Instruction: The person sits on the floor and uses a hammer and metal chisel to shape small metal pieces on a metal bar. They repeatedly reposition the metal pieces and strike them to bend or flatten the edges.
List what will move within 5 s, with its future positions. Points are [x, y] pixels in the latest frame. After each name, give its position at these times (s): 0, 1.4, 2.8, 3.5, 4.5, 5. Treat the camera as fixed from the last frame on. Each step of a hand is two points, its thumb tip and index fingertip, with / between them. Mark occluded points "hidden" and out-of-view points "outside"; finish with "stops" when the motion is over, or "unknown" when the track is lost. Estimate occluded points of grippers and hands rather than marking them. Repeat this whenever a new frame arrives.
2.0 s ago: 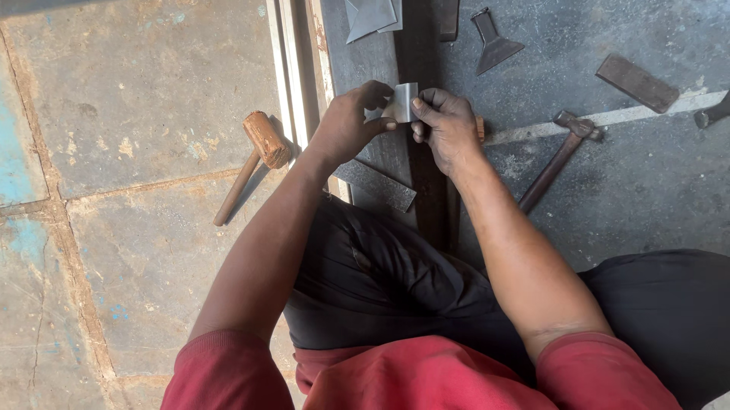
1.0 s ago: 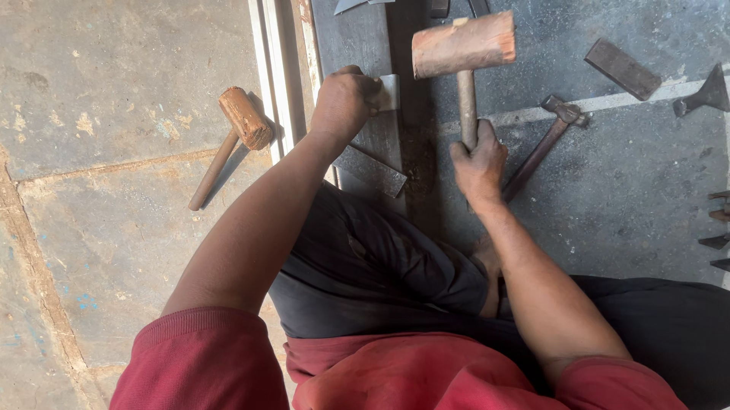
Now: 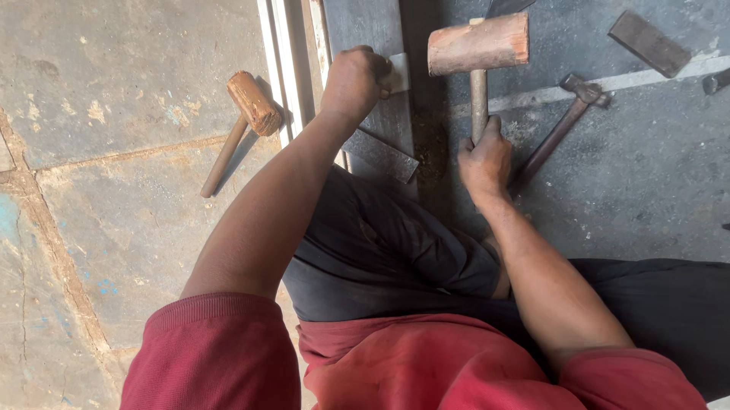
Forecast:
wooden mallet: [479, 71] [433, 121] [444, 122] stops
wide flared metal chisel: [508, 6] [508, 6] [508, 6] [508, 6] [482, 13] [352, 67]
flat rectangular steel bar: [381, 156] [381, 156] [390, 143] [364, 110] [352, 89] [353, 112]
left hand: [383, 83]/[390, 64] [379, 99]/[380, 69] [363, 151]/[352, 80] [349, 84]/[305, 66] [366, 40]/[337, 3] [388, 86]/[374, 28]
right hand: [468, 133]/[488, 118] [431, 159]/[443, 144] [390, 106]/[392, 99] [410, 60]/[407, 55] [486, 32]/[495, 17] [387, 73]/[393, 21]

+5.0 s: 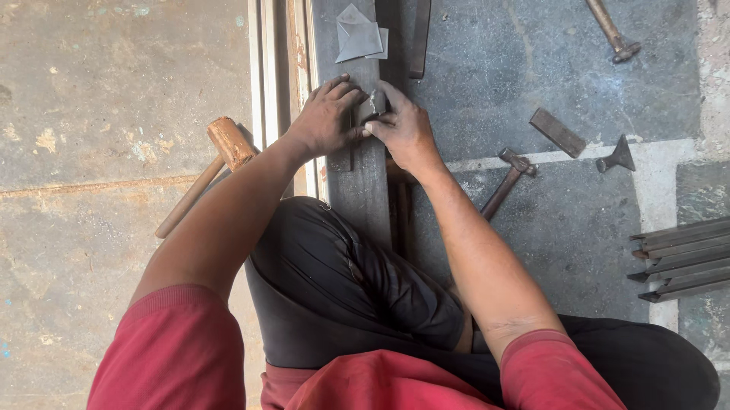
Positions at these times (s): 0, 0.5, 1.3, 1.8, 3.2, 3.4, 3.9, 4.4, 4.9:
small sheet metal piece: [376, 133] [376, 133] [376, 133] [376, 133] [376, 133] [376, 133] [376, 133] [376, 133] [388, 111]
ball-peen hammer: [504, 188] [496, 212] [531, 144] [586, 132] [527, 169] [452, 148] [434, 163] [440, 179] [440, 199]
wide flared metal chisel: [370, 106] [378, 118] [369, 108] [370, 107] [370, 120] [366, 120] [364, 120] [330, 71] [344, 99]
left hand: [369, 137]/[362, 91] [377, 139]/[372, 108] [371, 131]/[366, 96] [373, 131]/[366, 96] [371, 144]/[366, 111] [371, 143]/[366, 109] [372, 141]/[363, 108] [344, 77]/[347, 74] [360, 126]/[345, 128]
right hand: [374, 125]/[382, 87] [472, 229]/[493, 236] [467, 208]/[492, 197] [488, 196]/[512, 194] [457, 213]/[479, 202] [453, 215]/[468, 203] [434, 223]/[448, 209] [413, 185]/[436, 168] [386, 118]/[385, 130]

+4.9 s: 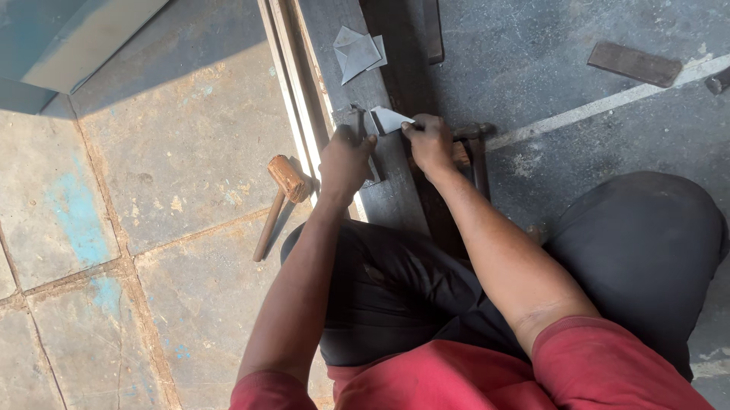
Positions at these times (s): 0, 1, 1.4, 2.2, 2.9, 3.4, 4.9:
small sheet metal piece: [390, 120] [258, 209] [267, 169] [279, 155] [323, 152] hidden [329, 161]
wide flared metal chisel: [347, 121] [481, 220] [481, 220] [481, 220] [481, 220] [481, 220] hidden
flat rectangular steel bar: [370, 165] [370, 165] [370, 165] [380, 149] [555, 144] [547, 145] [547, 145]
left hand: [371, 140]/[360, 145] [314, 132]/[320, 130] [333, 114]/[325, 91] [338, 118]/[336, 105] [360, 128]/[352, 119] [363, 104]/[351, 94] [361, 144]/[363, 138]
right hand: [403, 123]/[405, 134] [473, 112]/[430, 128] outside [375, 175]/[396, 146] [509, 165]/[540, 159] [332, 271]/[268, 232] [481, 169]/[484, 184]

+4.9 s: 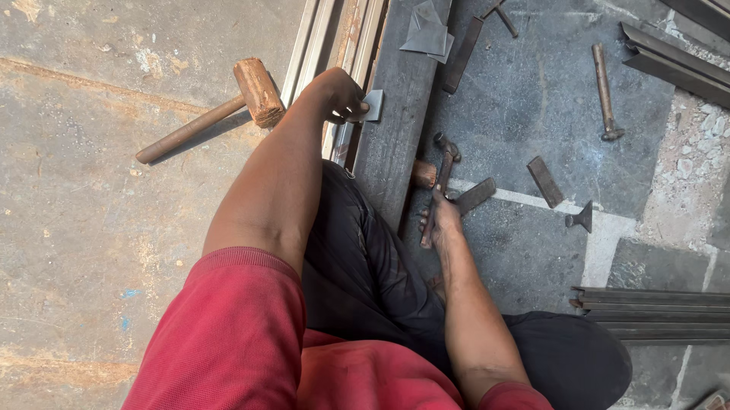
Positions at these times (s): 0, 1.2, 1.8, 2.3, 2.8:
small sheet metal piece: [371, 106] [385, 112] [383, 121] [403, 88] [386, 114]
ball-peen hammer: [439, 184] [457, 118] [434, 139] [449, 159] [445, 165]
left hand: [368, 109]/[367, 106] [379, 122]/[376, 119] [378, 123]/[371, 115] [393, 93]/[395, 86] [382, 110]/[383, 78]
right hand: [434, 193]/[429, 205] [461, 172]/[482, 135] [443, 185]/[460, 151] [449, 203]/[469, 177] [442, 206]/[456, 196]

